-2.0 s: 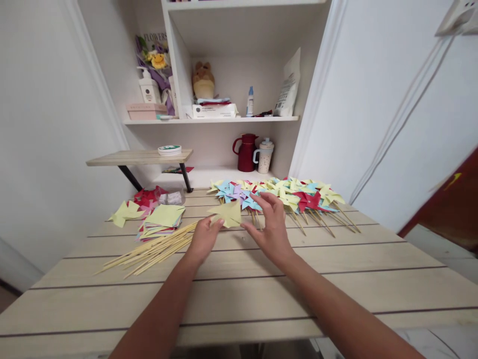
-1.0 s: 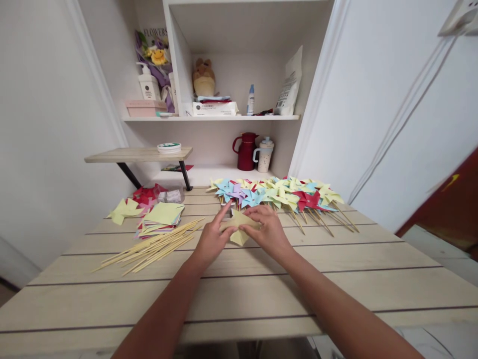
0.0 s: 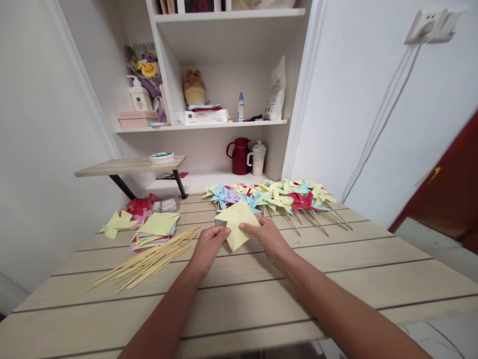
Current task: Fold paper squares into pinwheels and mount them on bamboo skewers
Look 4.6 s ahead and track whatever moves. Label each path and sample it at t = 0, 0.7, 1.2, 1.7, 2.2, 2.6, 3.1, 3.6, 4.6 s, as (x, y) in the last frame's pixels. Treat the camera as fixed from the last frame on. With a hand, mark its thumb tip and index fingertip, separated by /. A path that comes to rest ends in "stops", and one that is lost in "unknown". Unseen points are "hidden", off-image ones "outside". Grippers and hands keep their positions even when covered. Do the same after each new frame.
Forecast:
left hand: (233, 229)/(235, 235) (234, 230)/(233, 237) (224, 222)/(229, 225) (230, 227)/(232, 230) (225, 223)/(229, 226) (229, 227)/(231, 227) (231, 228)/(231, 225) (229, 229)/(228, 227) (231, 227)/(229, 230)

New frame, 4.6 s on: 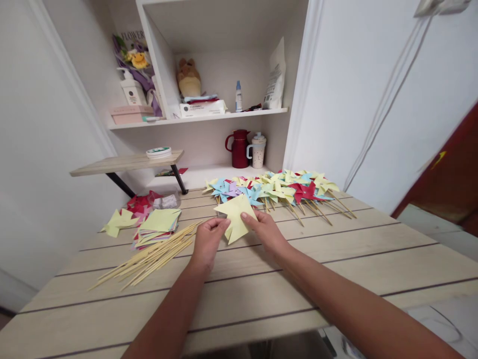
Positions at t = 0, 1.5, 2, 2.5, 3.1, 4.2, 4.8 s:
left hand: (232, 221)/(231, 224) (231, 219)/(234, 229) (227, 217)/(230, 224) (229, 222)/(230, 214) (229, 222)/(224, 208) (224, 222)/(229, 215) (231, 218)/(235, 221)

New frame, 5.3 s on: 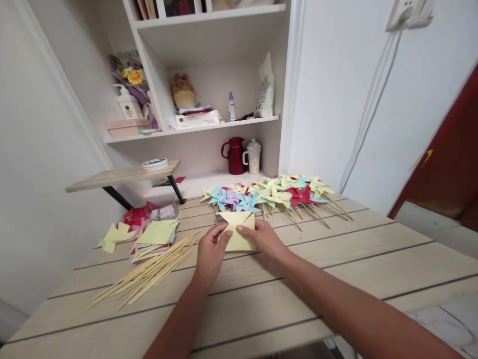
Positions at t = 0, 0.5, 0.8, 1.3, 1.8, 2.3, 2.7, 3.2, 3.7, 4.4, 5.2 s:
left hand: (231, 230)/(231, 226) (233, 232)/(232, 227) (237, 234)/(236, 230) (233, 230)/(239, 237) (231, 229)/(227, 248) (226, 229)/(223, 247) (224, 227)/(224, 243) (229, 229)/(231, 235) (221, 226)/(225, 233) (223, 228)/(225, 239) (227, 231)/(227, 226)
right hand: (236, 228)/(236, 228) (236, 228)/(234, 228) (237, 226)/(235, 231) (237, 225)/(236, 232) (236, 227)/(234, 233) (233, 235)/(229, 235) (232, 238)/(230, 238) (235, 233)/(234, 231) (233, 238)/(230, 233) (232, 241)/(229, 231) (234, 235)/(231, 230)

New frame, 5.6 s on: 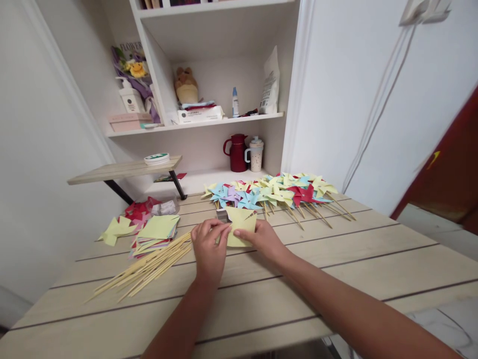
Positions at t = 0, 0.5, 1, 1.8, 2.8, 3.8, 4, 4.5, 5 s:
yellow paper square with diagonal cuts: (240, 226) (240, 228) (238, 227) (238, 228) (239, 226) (236, 230) (233, 228) (219, 225) (222, 226)
left hand: (229, 227)/(230, 226) (227, 227)/(229, 227) (225, 221)/(230, 222) (228, 223)/(234, 221) (230, 229)/(232, 231) (235, 232)/(233, 228) (231, 231)/(230, 227) (219, 227)/(219, 223) (221, 227)/(223, 223)

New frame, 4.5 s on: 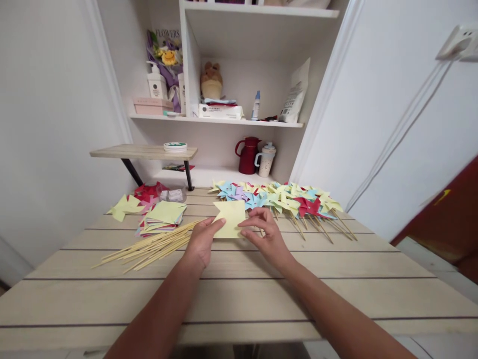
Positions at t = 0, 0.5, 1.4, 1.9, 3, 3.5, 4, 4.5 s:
yellow paper square with diagonal cuts: (229, 218) (232, 220) (232, 219) (235, 219) (233, 218) (238, 221) (240, 223) (241, 223)
left hand: (229, 220)/(228, 217) (232, 221)/(232, 218) (231, 221)/(230, 218) (236, 224)/(235, 221) (233, 221)/(233, 217) (239, 224)/(239, 222) (243, 225)/(241, 222) (244, 226)/(241, 225)
right hand: (244, 230)/(240, 226) (242, 232)/(237, 228) (248, 226)/(241, 225) (243, 231)/(239, 232) (246, 231)/(242, 226) (244, 230)/(246, 234) (247, 231)/(250, 235) (248, 232)/(250, 236)

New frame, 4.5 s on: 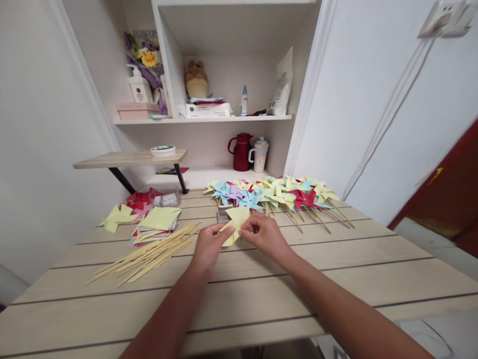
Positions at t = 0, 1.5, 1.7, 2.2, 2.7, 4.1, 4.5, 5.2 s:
yellow paper square with diagonal cuts: (235, 223) (244, 227) (245, 222) (242, 225) (251, 236) (224, 217) stops
left hand: (237, 227)/(236, 225) (229, 219)/(221, 203) (226, 217)/(219, 205) (240, 228)/(239, 222) (215, 213)/(223, 207) (225, 221)/(227, 224) (221, 219)/(221, 221) (222, 221)/(223, 221)
right hand: (243, 232)/(245, 236) (243, 225)/(243, 223) (246, 222)/(245, 218) (243, 226)/(242, 222) (253, 236)/(254, 233) (232, 232)/(232, 219) (244, 225)/(238, 212) (230, 237)/(228, 226)

